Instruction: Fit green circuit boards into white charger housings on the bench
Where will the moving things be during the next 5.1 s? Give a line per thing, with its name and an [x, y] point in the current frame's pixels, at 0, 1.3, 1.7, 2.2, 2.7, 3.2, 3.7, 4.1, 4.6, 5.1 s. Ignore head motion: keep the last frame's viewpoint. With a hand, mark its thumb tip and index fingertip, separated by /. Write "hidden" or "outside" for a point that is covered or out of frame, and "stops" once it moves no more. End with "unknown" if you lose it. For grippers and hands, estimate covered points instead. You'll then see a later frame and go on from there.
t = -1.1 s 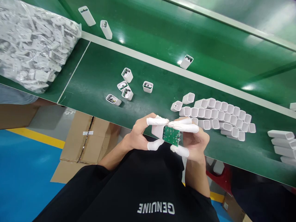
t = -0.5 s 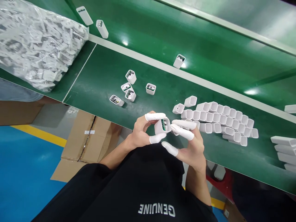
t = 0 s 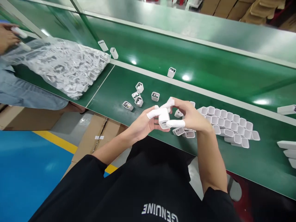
white charger housing: [164, 118] [156, 155] [147, 113] [146, 111] [147, 108] [152, 105] [150, 103] [152, 104] [153, 105] [156, 114]
left hand: [165, 108]/[166, 112] [155, 163]/[152, 143] [151, 116]/[151, 117] [149, 115]/[151, 113] [151, 110]/[152, 109] [154, 106]/[154, 109] [154, 106]/[154, 105] [154, 107]/[154, 106] [158, 106]/[154, 104] [149, 111]/[152, 110]
right hand: [162, 125]/[163, 114] [160, 158]/[150, 148] [164, 146]/[162, 143] [156, 141]/[154, 140] [156, 144]/[155, 144] [155, 144]/[156, 144] [151, 144]/[155, 141] [148, 144]/[154, 139] [152, 143]/[155, 140] [152, 143]/[155, 142]

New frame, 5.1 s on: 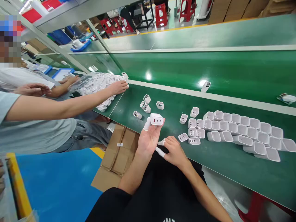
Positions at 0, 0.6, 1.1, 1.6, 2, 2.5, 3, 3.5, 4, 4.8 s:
white charger housing: [156, 120] [164, 128] [154, 117] [154, 118] [154, 117] [153, 117] [156, 118] [155, 118] [150, 114] [150, 114]
green circuit board: [287, 99] [287, 99] [287, 99] [287, 99] [287, 99] [287, 99] [287, 99] [287, 99] [287, 99] [216, 63]
left hand: [150, 118]/[153, 117] [159, 121]/[160, 121] [156, 118]/[155, 118] [156, 118]/[154, 117] [157, 118]/[151, 116] [154, 117]/[152, 116] [156, 119]/[154, 116] [156, 118]/[153, 115] [148, 119]/[147, 116] [192, 87]/[189, 83]
right hand: [157, 148]/[160, 147] [157, 148]/[159, 147] [158, 147]/[158, 145] [157, 147]/[158, 146] [157, 147]/[157, 145] [157, 147]/[157, 145] [157, 146]/[158, 145] [159, 136]/[158, 133] [165, 125]/[164, 126] [211, 62]/[215, 52]

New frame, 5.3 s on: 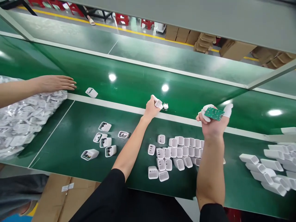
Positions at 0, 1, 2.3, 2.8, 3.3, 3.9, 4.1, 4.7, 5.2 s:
white charger housing: [158, 104] [172, 124] [172, 126] [173, 126] [172, 126] [172, 126] [173, 126] [174, 120] [178, 126]
green circuit board: [214, 113] [205, 129] [185, 137] [179, 136] [177, 135] [174, 134] [174, 134] [169, 120] [170, 121]
left hand: [161, 106]/[158, 102] [199, 134]/[187, 121] [196, 129]/[187, 122] [191, 127]/[181, 123] [189, 126]/[182, 123] [191, 126]/[185, 123] [191, 126]/[184, 123] [196, 128]/[183, 123] [198, 141]/[186, 132]
right hand: [240, 103]/[206, 112] [274, 118]/[208, 118] [186, 144]/[208, 126] [183, 141]/[201, 127] [183, 141]/[198, 126] [182, 141]/[197, 124] [183, 140]/[194, 123] [186, 144]/[207, 118] [182, 135]/[188, 115]

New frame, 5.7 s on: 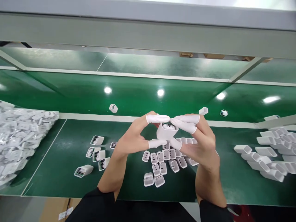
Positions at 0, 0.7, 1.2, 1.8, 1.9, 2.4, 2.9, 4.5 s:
white charger housing: [166, 131] [172, 127] [175, 125] [174, 126] [173, 121] [146, 108] [110, 103] [110, 103]
white charger housing: [203, 111] [203, 111] [203, 111] [203, 111] [203, 111] [203, 111] [203, 111] [184, 110]
green circuit board: [224, 113] [224, 113] [224, 113] [224, 113] [224, 113] [224, 113] [224, 113] [188, 113]
left hand: [167, 144]/[171, 119] [177, 144]/[170, 120] [182, 143]/[174, 122] [180, 144]/[170, 122] [174, 134]/[166, 116] [147, 113]/[147, 113] [161, 112]/[160, 105] [168, 113]/[165, 108]
right hand: [172, 135]/[173, 121] [179, 137]/[179, 120] [185, 129]/[189, 132] [182, 130]/[183, 130] [195, 124]/[184, 115] [233, 121]/[204, 108] [272, 137]/[225, 113] [269, 130]/[235, 112]

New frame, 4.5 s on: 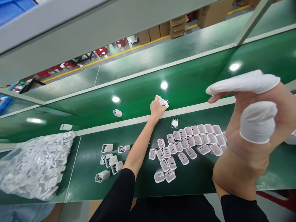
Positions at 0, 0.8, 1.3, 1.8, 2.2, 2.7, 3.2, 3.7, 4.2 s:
white charger housing: [161, 101] hidden hidden outside outside outside outside outside outside
green circuit board: [166, 104] hidden hidden hidden outside outside outside outside outside
left hand: [167, 105]/[161, 102] outside unknown
right hand: [248, 100]/[210, 87] outside unknown

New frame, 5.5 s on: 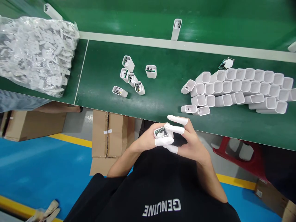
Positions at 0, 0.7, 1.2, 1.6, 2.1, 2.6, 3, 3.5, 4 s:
white charger housing: [161, 133] [169, 122] [169, 122] [167, 120] [169, 123] [201, 100] [239, 43] [186, 77] [172, 100]
left hand: [177, 146]/[169, 140] [168, 134]/[164, 113] [170, 132]/[163, 115] [169, 129]/[161, 111] [170, 132]/[163, 114] [199, 120]/[186, 86] unknown
right hand: [166, 142]/[166, 126] [172, 130]/[171, 120] [174, 127]/[175, 127] [173, 124]/[168, 125] [175, 129]/[168, 126] [215, 112]/[202, 106] unknown

